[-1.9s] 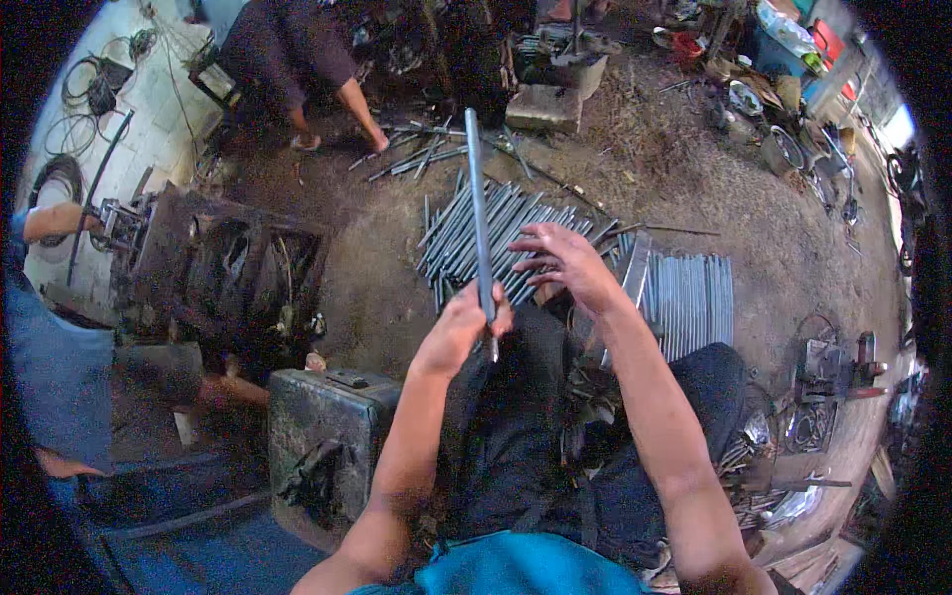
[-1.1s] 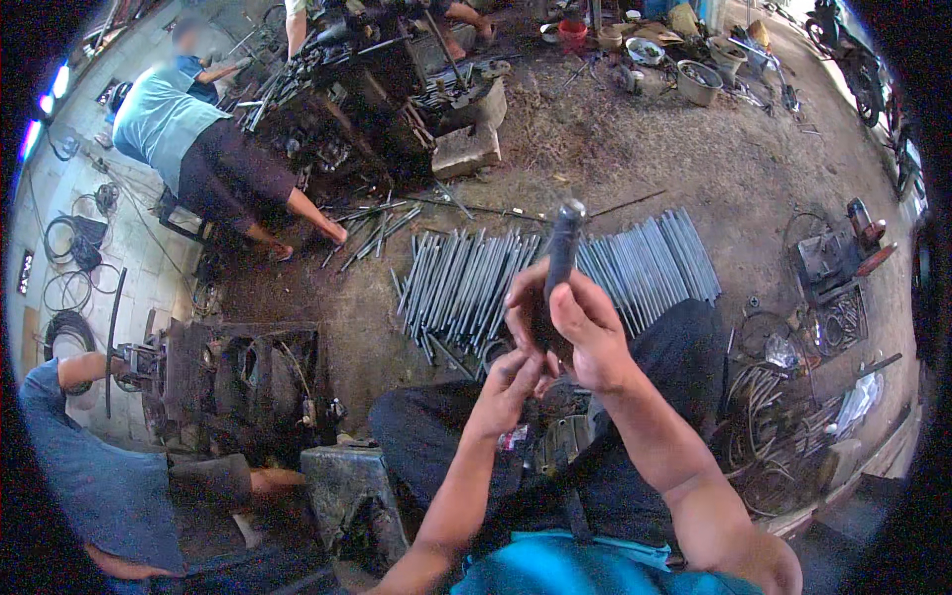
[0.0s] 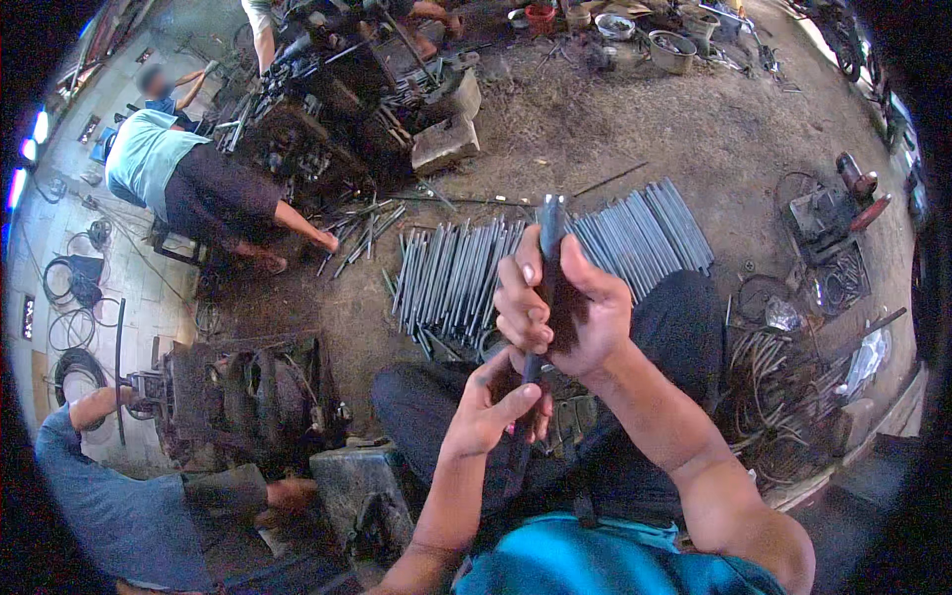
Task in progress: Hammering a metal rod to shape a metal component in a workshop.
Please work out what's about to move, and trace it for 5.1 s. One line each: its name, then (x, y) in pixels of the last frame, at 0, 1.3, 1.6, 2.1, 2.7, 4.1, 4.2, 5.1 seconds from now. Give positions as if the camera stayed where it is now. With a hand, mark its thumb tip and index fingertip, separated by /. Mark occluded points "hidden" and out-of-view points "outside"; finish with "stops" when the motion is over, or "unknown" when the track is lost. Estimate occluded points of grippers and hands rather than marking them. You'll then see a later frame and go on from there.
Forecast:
grey metal rod: (535, 350) (523, 366) (536, 380) (422, 329) (439, 330) (551, 335) (553, 335) (554, 316)
ball-peen hammer with black handle: hidden hidden hidden hidden hidden (596, 295) (594, 298) (573, 272)
left hand: (534, 382)/(543, 369) (511, 379)/(516, 406) (518, 395)/(524, 429) (320, 325)/(344, 333) (347, 325)/(374, 332) (556, 343)/(557, 361) (559, 341)/(557, 358) (564, 327)/(567, 334)
right hand: (583, 229)/(538, 275) (601, 155)/(485, 149) (648, 162)/(515, 138) (669, 194)/(548, 155) (683, 208)/(553, 150) (585, 279)/(585, 296) (588, 282)/(586, 294) (580, 312)/(588, 302)

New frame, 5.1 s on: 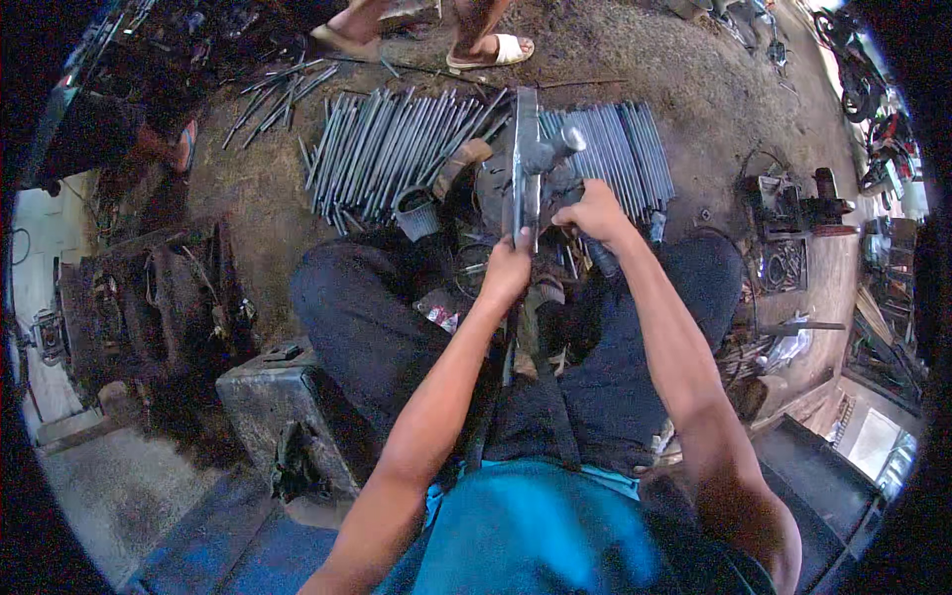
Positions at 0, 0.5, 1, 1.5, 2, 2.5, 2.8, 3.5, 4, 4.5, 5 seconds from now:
grey metal rod: (518, 216) (526, 225) (529, 232) (526, 236) (525, 240) (525, 244) (526, 247) (524, 254) (525, 254) (520, 255) (516, 240)
ball-peen hammer with black handle: (556, 171) (562, 177) (591, 158) (625, 127) (628, 121) (623, 119) (567, 179) (592, 131) (585, 127) (590, 144) (673, 104)
left hand: (529, 232)/(527, 239) (534, 251)/(516, 257) (534, 253)/(517, 262) (533, 254)/(516, 266) (537, 259)/(524, 275) (530, 260)/(520, 277) (536, 271)/(520, 279) (533, 289)/(525, 287) (527, 288)/(524, 287) (521, 290)/(514, 289) (524, 257)/(522, 282)
right hand: (558, 220)/(566, 210) (562, 203)/(570, 182) (561, 193)/(569, 178) (568, 175)/(579, 161) (579, 172)/(587, 161) (585, 162)/(595, 159) (569, 210)/(579, 199) (585, 174)/(593, 165) (579, 172)/(587, 166) (580, 187)/(590, 186) (618, 149)/(627, 124)

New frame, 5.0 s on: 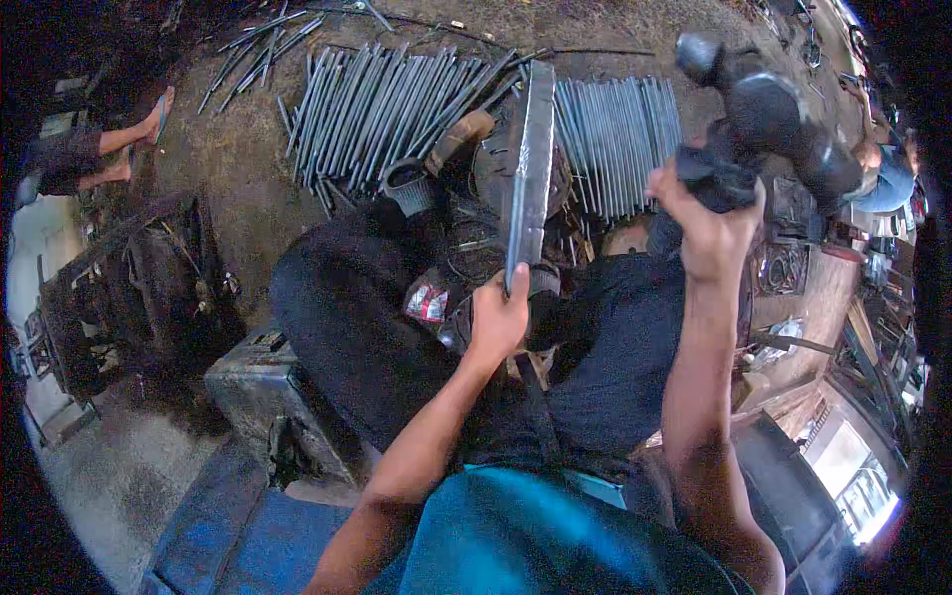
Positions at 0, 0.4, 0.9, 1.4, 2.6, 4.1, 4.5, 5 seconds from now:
grey metal rod: (515, 245) (523, 247) (523, 244) (530, 245) (528, 247) (529, 240) (526, 241) (520, 203)
ball-peen hammer with black handle: (736, 149) (602, 183) (595, 169) (577, 191) (605, 134) (598, 190) (744, 156) (648, 199)
left hand: (523, 268)/(518, 290) (532, 267)/(525, 282) (530, 267)/(519, 280) (534, 264)/(518, 280) (537, 263)/(522, 277) (533, 253)/(528, 289) (527, 255)/(521, 288) (522, 209)/(523, 244)
right hand: (656, 186)/(673, 156) (589, 229)/(600, 206) (587, 212)/(601, 195) (581, 218)/(596, 196) (611, 172)/(620, 147) (592, 219)/(606, 206) (647, 166)/(676, 145) (607, 244)/(614, 243)

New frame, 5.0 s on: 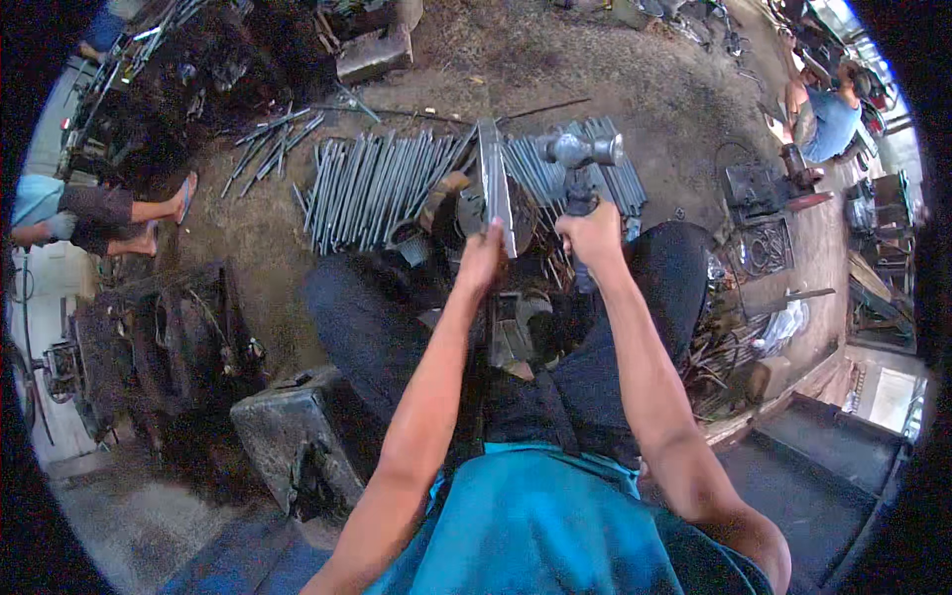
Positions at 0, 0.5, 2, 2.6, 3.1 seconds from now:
grey metal rod: (492, 216) (418, 190) (415, 199) stops
ball-peen hammer with black handle: (580, 181) (601, 223) (532, 184) (537, 175) (573, 153)
left hand: (494, 218)/(502, 250) (450, 196)/(422, 191) (449, 196)/(427, 194) (454, 196)/(437, 198) (457, 195)/(437, 193)
right hand: (560, 223)/(566, 223) (571, 258)/(579, 251) (545, 214)/(552, 205) (548, 205)/(555, 198) (552, 181)/(559, 166)

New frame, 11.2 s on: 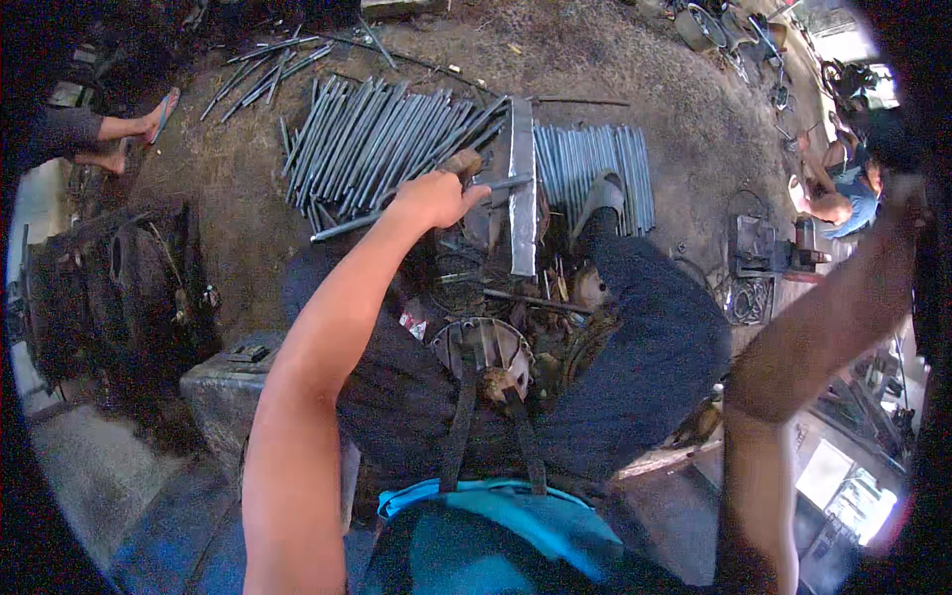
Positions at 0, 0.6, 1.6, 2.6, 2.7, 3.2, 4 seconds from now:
grey metal rod: (424, 205) (438, 200) (460, 191) (447, 191) stops
ball-peen hammer with black handle: (892, 141) hidden (619, 194) (796, 111) (820, 112) (625, 160) (632, 76)
left hand: (512, 184)/(471, 191) (510, 181)/(470, 191) (528, 170)/(499, 175) (506, 177)/(476, 193) (507, 178)/(477, 191) (509, 189)/(482, 190) (502, 189)/(481, 185)

